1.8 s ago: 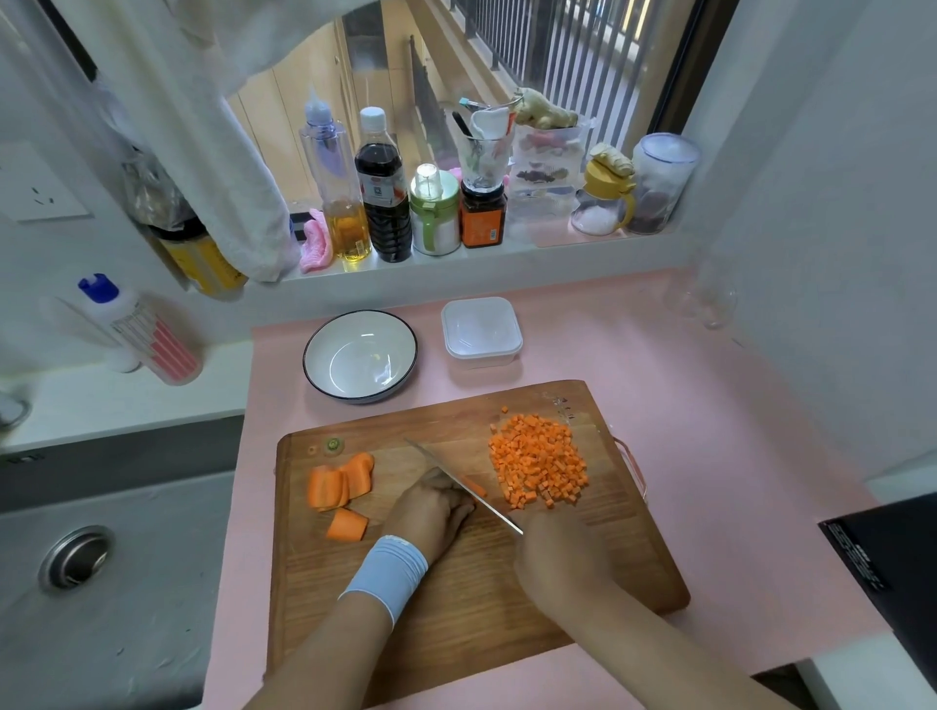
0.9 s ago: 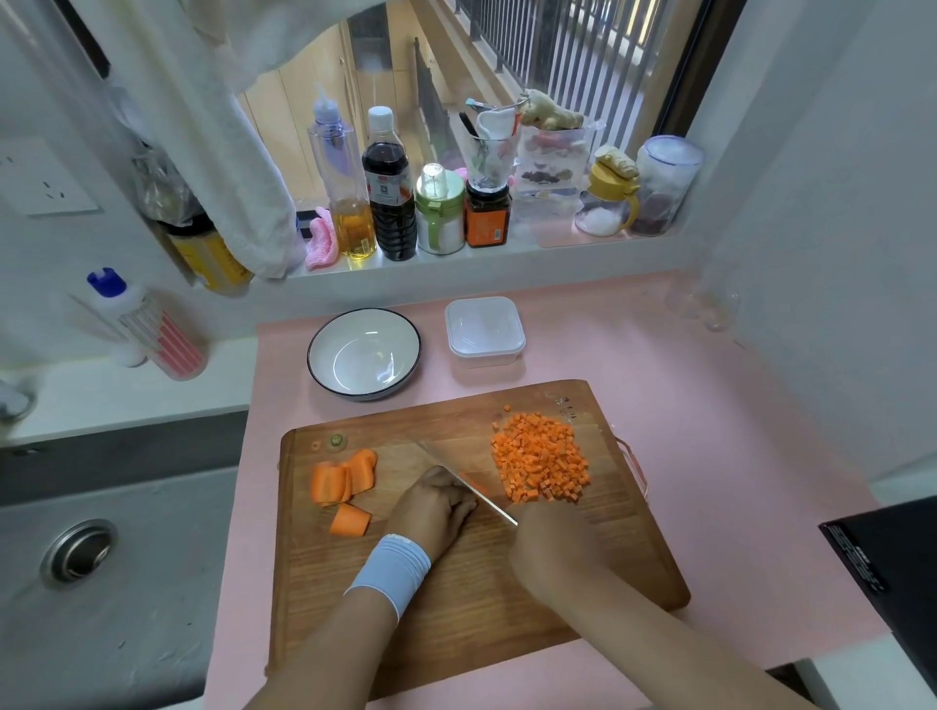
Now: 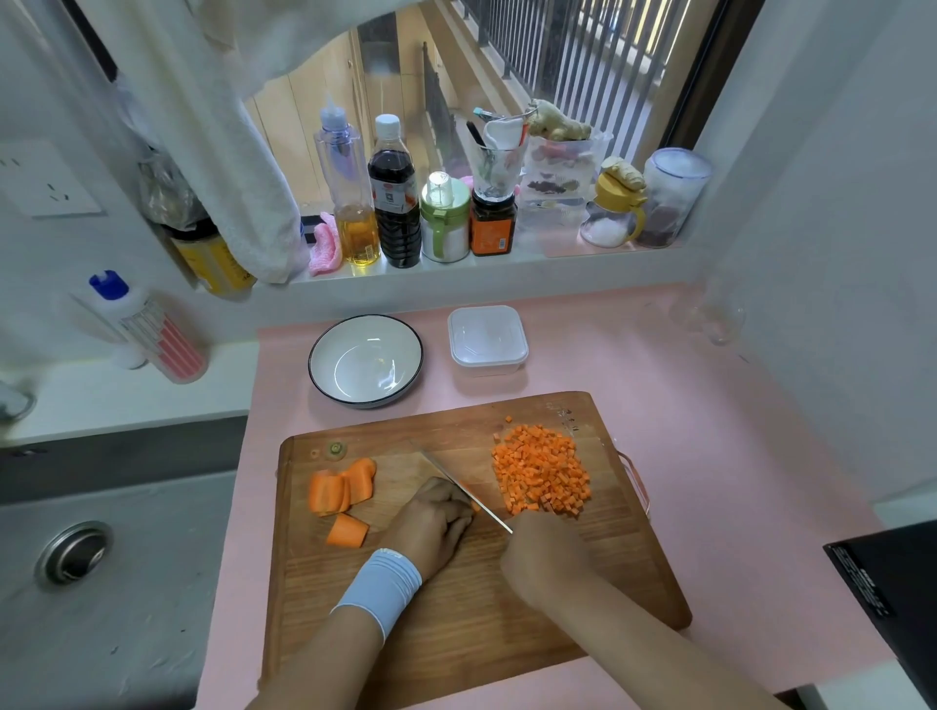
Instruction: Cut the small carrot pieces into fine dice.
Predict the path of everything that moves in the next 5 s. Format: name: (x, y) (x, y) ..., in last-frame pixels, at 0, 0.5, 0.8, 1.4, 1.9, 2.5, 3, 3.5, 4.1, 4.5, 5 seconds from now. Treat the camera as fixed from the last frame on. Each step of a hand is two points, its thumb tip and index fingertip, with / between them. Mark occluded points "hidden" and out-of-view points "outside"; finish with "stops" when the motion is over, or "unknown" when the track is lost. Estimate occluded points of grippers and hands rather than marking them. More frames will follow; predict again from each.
cleaver with dark handle: (473, 498) (473, 505) (477, 505) (471, 497) (476, 507) (470, 496) (471, 503) (521, 478) (496, 482) (503, 485) (502, 496)
carrot piece in thin strips: (473, 505) (470, 504) (471, 508) (469, 508) hidden hidden hidden (474, 501) (466, 511) (467, 529) (467, 536)
left hand: (469, 517)/(474, 516) (466, 521)/(466, 523) (467, 519)/(470, 519) (467, 522)/(470, 519) (468, 522)/(469, 519) (466, 515)/(470, 513) (408, 426)/(422, 421) (375, 436)/(398, 415) (456, 513)/(463, 487) (472, 528)/(477, 501) (465, 532)/(472, 501)
right hand: (520, 544)/(509, 550) (521, 547)/(512, 550) (519, 547)/(517, 544) (514, 540)/(508, 554) (513, 543)/(514, 555) (506, 538)/(506, 554) (534, 514)/(514, 514) (552, 506)/(546, 521) (522, 522)/(521, 545) (524, 518)/(521, 549) (525, 526)/(521, 550)

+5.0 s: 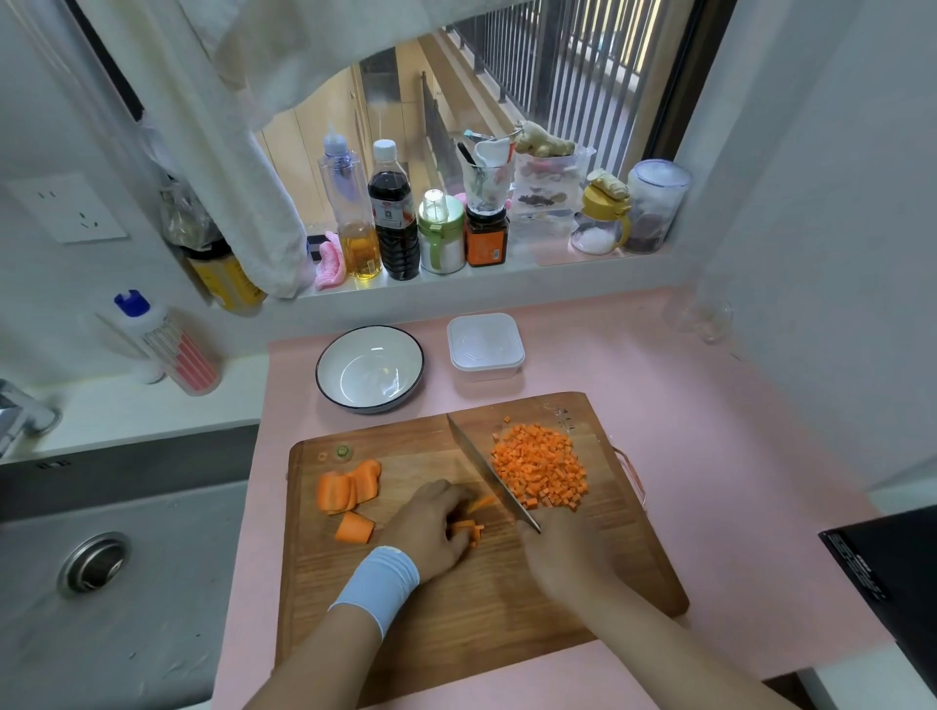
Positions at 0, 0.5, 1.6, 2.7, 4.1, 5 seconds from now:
cleaver with dark handle: (499, 487) (489, 492) (493, 495) (478, 513) stops
carrot piece in thin strips: (467, 527) (469, 512) stops
left hand: (466, 525)/(473, 496) (479, 532)/(473, 490) (476, 527)/(475, 511) (473, 519)/(464, 530) (471, 520)/(463, 530) (471, 527)/(460, 537)
right hand: (521, 515)/(519, 539) (510, 522)/(511, 539) (516, 524)/(514, 538) (511, 543)/(509, 544) (525, 565)/(516, 566) (516, 556)/(513, 555)

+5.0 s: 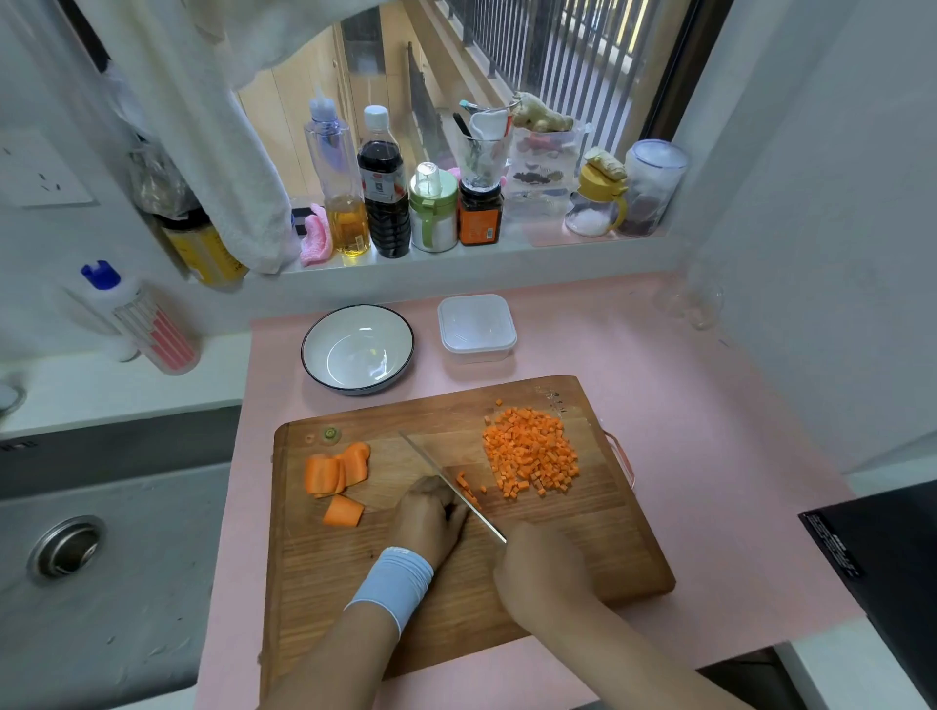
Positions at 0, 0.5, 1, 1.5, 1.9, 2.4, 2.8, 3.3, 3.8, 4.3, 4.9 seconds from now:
cleaver with dark handle: (466, 501) (470, 492) (468, 488) (468, 503) (466, 489) (468, 493) (472, 502) (468, 498) (466, 506) (459, 493) (465, 481)
left hand: (462, 510)/(452, 521) (464, 522)/(463, 521) (457, 514)/(458, 512) (456, 512)/(451, 523) (458, 515)/(458, 518) (462, 510)/(462, 512) (463, 514)/(462, 512) (451, 519)/(452, 515) (448, 518)/(448, 525) (445, 517)/(449, 524) (373, 462)/(391, 455)
right hand: (510, 540)/(506, 538) (507, 535)/(509, 544) (504, 531)/(502, 541) (508, 543)/(508, 547) (499, 534)/(501, 546) (495, 532)/(499, 548) (499, 536)/(504, 560) (497, 538)/(503, 557) (500, 546)/(502, 558) (485, 529)/(489, 548) (530, 500)/(515, 502)

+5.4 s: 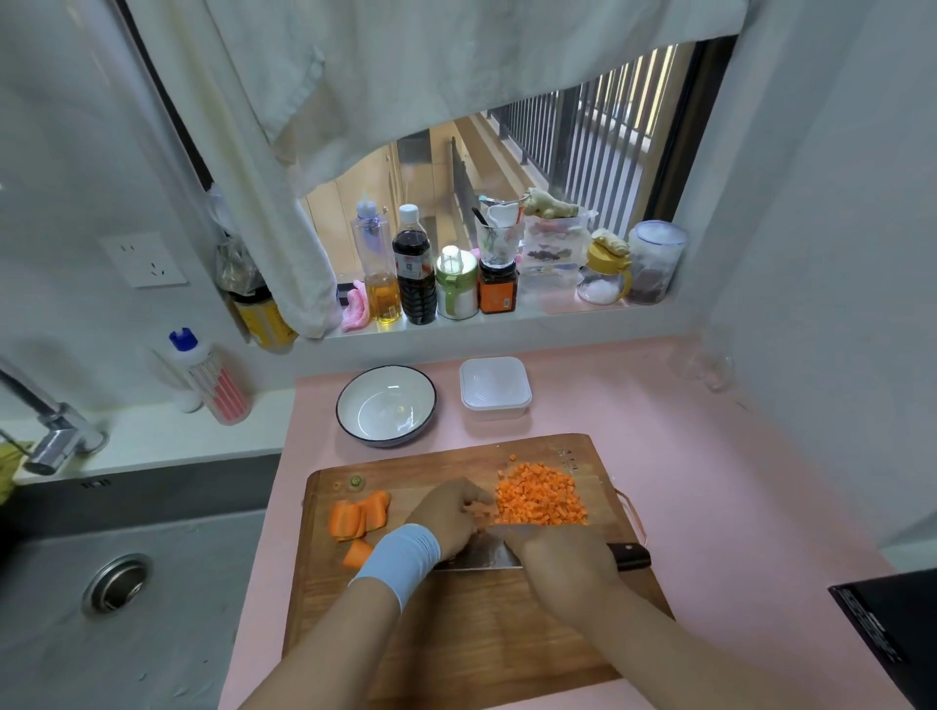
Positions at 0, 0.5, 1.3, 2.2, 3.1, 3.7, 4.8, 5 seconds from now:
cleaver with dark handle: (496, 549) (483, 548) (503, 511) (434, 547) (481, 524) (470, 522) (466, 536) (463, 529)
carrot chunk: (357, 555) (357, 555) (357, 555) (366, 549) (429, 543) (462, 540) stops
left hand: (460, 513)/(495, 508) (422, 514)/(450, 506) (425, 559)/(462, 537) (369, 551)/(375, 539) (419, 546)/(432, 527) (455, 546)/(459, 542) (458, 549)/(456, 554) (457, 550)/(457, 555)
right hand: (542, 556)/(504, 540) (553, 550)/(522, 548) (511, 537)/(514, 551) (444, 578)/(442, 592) (499, 547)/(501, 581) (492, 546)/(490, 573) (501, 575)/(493, 589) (497, 569)/(483, 580)

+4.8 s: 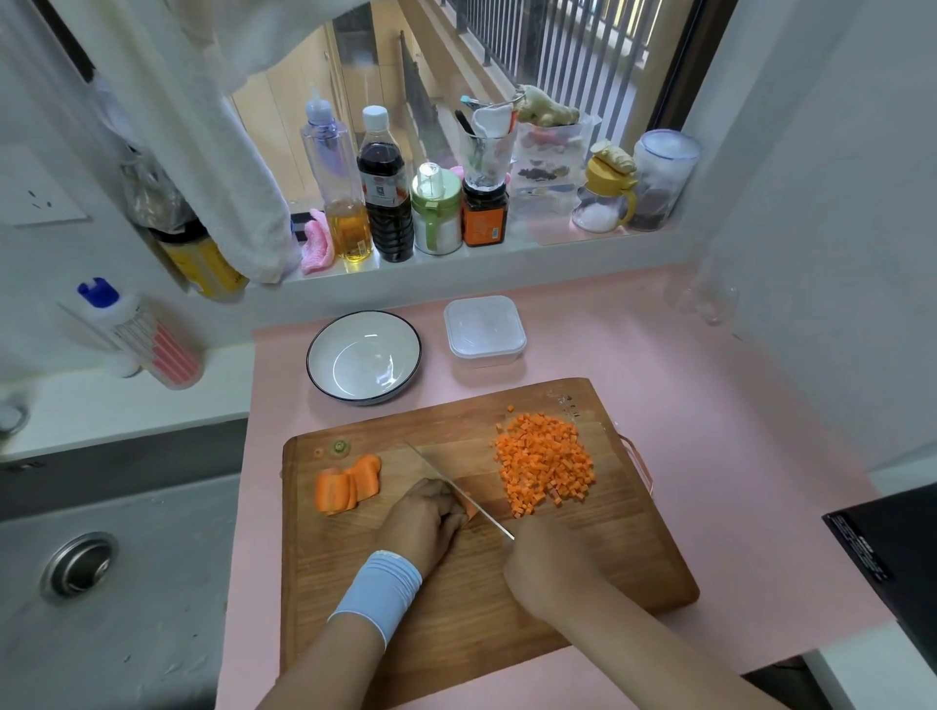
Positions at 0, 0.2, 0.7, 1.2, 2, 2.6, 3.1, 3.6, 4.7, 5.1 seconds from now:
cleaver with dark handle: (473, 504) (469, 496) (466, 509) (472, 503) (464, 514) (456, 495) (458, 505) (457, 493) (468, 508) (462, 496)
right hand: (515, 542)/(507, 556) (509, 536)/(496, 549) (509, 547)/(495, 542) (514, 547)/(503, 563) (510, 553)/(503, 549) (500, 540)/(492, 549) (504, 548)/(495, 549) (495, 538)/(489, 551) (502, 547)/(506, 564) (494, 532)/(499, 551)

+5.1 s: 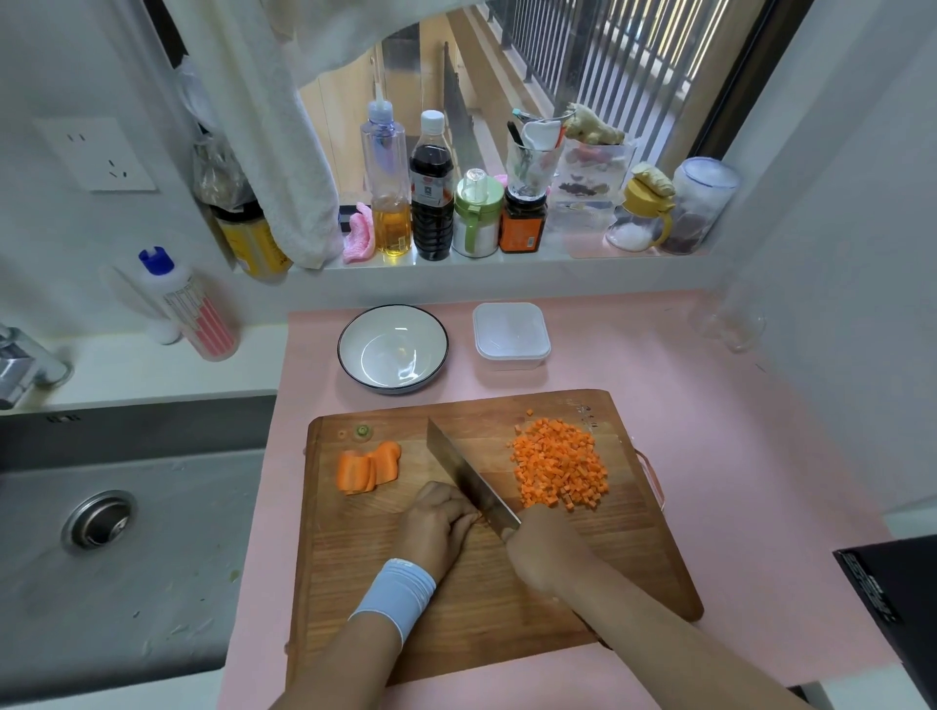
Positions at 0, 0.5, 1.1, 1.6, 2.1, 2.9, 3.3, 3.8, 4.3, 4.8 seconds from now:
cleaver with dark handle: (479, 489) (485, 489) (475, 487) (494, 480) (498, 521) (523, 490) (528, 489) (524, 480) (518, 490) (509, 498)
carrot chunk: hidden (474, 508) (481, 519) (480, 509) (507, 489) (490, 511) (490, 511) (485, 507) (488, 517) (481, 524)
left hand: (474, 515)/(476, 517) (440, 495)/(449, 490) (475, 518)/(480, 520) (382, 417)/(393, 428) (497, 490)/(493, 492) (506, 451)/(510, 446) (400, 435)/(423, 414) (445, 498)/(465, 487) (478, 523)/(497, 491) (478, 530)/(480, 499)
right hand: (507, 527)/(510, 546) (510, 523)/(515, 549) (503, 518)/(512, 547) (552, 513)/(537, 502) (579, 575)/(551, 552) (594, 502)/(566, 495) (592, 506)/(580, 513) (547, 514)/(548, 540) (540, 523)/(537, 542) (532, 533)/(527, 549)

